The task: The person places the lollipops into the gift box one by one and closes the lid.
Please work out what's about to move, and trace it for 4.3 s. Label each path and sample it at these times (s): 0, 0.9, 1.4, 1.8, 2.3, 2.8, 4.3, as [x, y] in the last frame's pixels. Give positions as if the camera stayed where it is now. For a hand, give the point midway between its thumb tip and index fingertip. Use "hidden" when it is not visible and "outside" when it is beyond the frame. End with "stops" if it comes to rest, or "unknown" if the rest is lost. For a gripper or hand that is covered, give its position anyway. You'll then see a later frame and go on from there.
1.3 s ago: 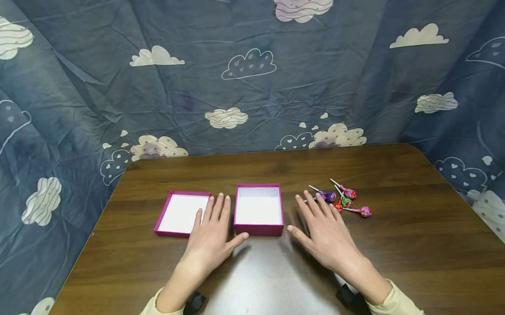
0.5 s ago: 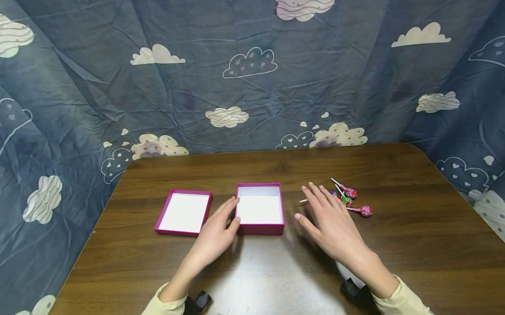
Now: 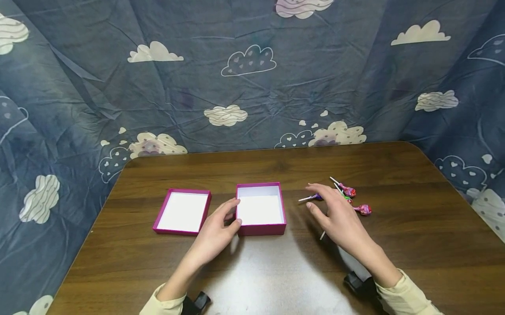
yellow lollipop: hidden [332, 217] [331, 217] [329, 217] [329, 216] [327, 214] [289, 199]
right hand: [313, 195] [334, 201] [338, 217] [333, 220] [333, 217] [330, 216] [294, 200]

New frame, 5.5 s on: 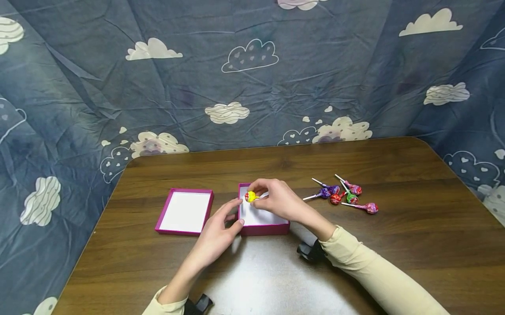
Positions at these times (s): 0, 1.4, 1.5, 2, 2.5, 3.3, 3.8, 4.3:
right hand: [258, 198] [250, 201] [251, 200] [252, 197] [256, 194] [268, 198] [298, 192] [323, 195]

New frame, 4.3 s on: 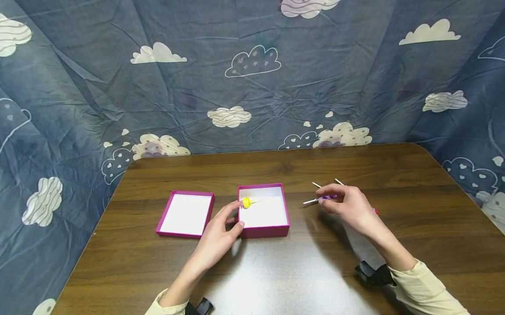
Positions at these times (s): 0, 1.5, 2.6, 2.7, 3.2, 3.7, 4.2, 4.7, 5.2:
purple lollipop: [324, 199] [315, 198] [305, 198] [304, 197] [301, 193] [289, 191] [275, 192] [259, 198] [249, 203]
right hand: [324, 199] [325, 198] [309, 198] [309, 197] [305, 194] [295, 191] [280, 192] [265, 198] [257, 205]

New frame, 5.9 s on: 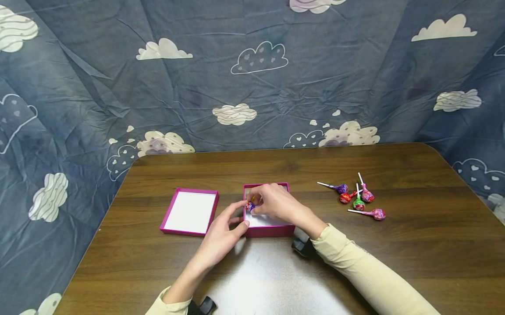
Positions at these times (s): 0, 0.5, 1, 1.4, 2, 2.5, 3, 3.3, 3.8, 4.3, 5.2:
pink lollipop: [378, 214] [378, 214] [378, 214] [378, 214] hidden hidden [378, 215] [380, 222] [366, 226] [347, 229] [329, 218]
right hand: [258, 208] [260, 205] [269, 196] [284, 195] [324, 195] [357, 204] [378, 212] [380, 221] [370, 227] [351, 232] [331, 219]

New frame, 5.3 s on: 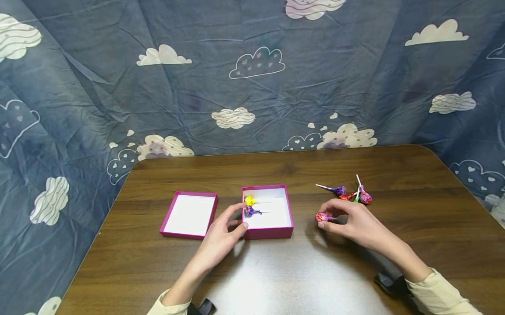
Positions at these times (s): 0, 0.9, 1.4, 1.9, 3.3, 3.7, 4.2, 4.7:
pink lollipop: [323, 218] [301, 216] [282, 214] [265, 206] [249, 219] stops
right hand: [326, 219] [304, 217] [288, 216] [271, 209] [258, 217] [260, 215] [278, 195] [307, 189]

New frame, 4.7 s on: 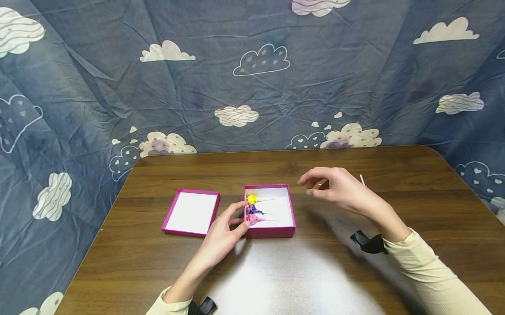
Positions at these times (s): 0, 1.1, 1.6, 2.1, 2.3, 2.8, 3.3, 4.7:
purple lollipop: hidden [344, 191] [338, 193] [327, 195] [324, 196] [316, 198] [316, 199] [314, 205]
right hand: [310, 189] [350, 190] [343, 194] [331, 196] [329, 196] [324, 198] [320, 200] [318, 207]

